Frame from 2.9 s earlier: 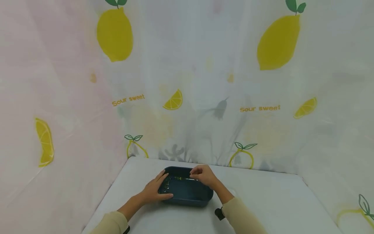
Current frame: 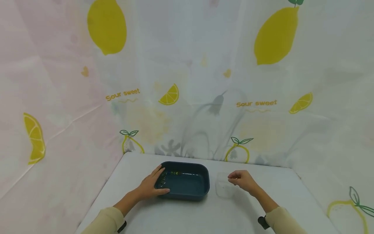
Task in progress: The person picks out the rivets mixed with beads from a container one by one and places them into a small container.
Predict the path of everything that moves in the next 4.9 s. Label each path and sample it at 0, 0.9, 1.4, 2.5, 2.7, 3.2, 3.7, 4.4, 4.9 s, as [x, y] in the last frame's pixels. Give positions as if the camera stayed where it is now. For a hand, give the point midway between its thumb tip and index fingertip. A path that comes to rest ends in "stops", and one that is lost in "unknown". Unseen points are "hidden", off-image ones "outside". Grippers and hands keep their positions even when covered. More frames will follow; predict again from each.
small metal rivet: [228, 179] [226, 181] [226, 181] [223, 188] stops
right hand: [225, 180] [224, 182] [224, 182] [236, 165] [238, 166] [239, 168] [236, 167] [226, 167] [221, 167]

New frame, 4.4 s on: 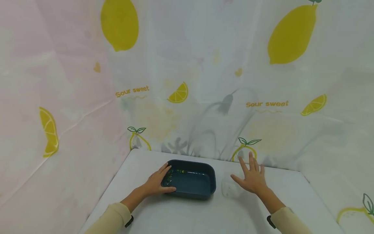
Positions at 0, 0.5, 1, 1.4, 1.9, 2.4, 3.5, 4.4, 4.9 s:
right hand: [233, 167] [228, 167] [219, 168] unknown

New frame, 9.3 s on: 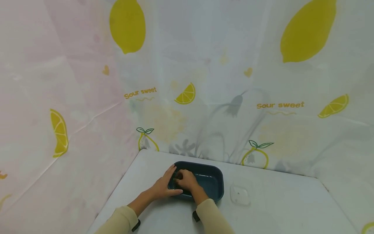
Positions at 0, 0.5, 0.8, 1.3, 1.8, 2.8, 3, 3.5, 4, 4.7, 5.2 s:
small metal rivet: hidden hidden hidden hidden hidden hidden [176, 182] [177, 181] [182, 180] [189, 180] [191, 180]
right hand: [172, 180] [171, 182] [172, 182] [173, 183] [172, 184] [173, 183] [174, 183] [174, 182] [179, 181] [185, 181] [187, 181]

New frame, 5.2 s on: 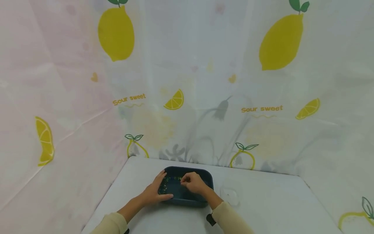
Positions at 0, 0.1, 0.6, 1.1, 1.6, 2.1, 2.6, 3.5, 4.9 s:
small metal rivet: [181, 183] [182, 183] [186, 184] [187, 186] [187, 187] [190, 181] [200, 177] [223, 178] [230, 185]
right hand: [178, 185] [179, 185] [182, 186] [184, 188] [184, 188] [187, 183] [197, 178] [220, 179] [228, 186]

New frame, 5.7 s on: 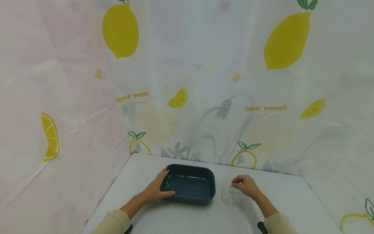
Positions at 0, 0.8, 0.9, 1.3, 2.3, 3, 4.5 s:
right hand: [229, 186] [229, 172] [224, 168] [209, 169] [191, 173] [190, 176] [169, 179]

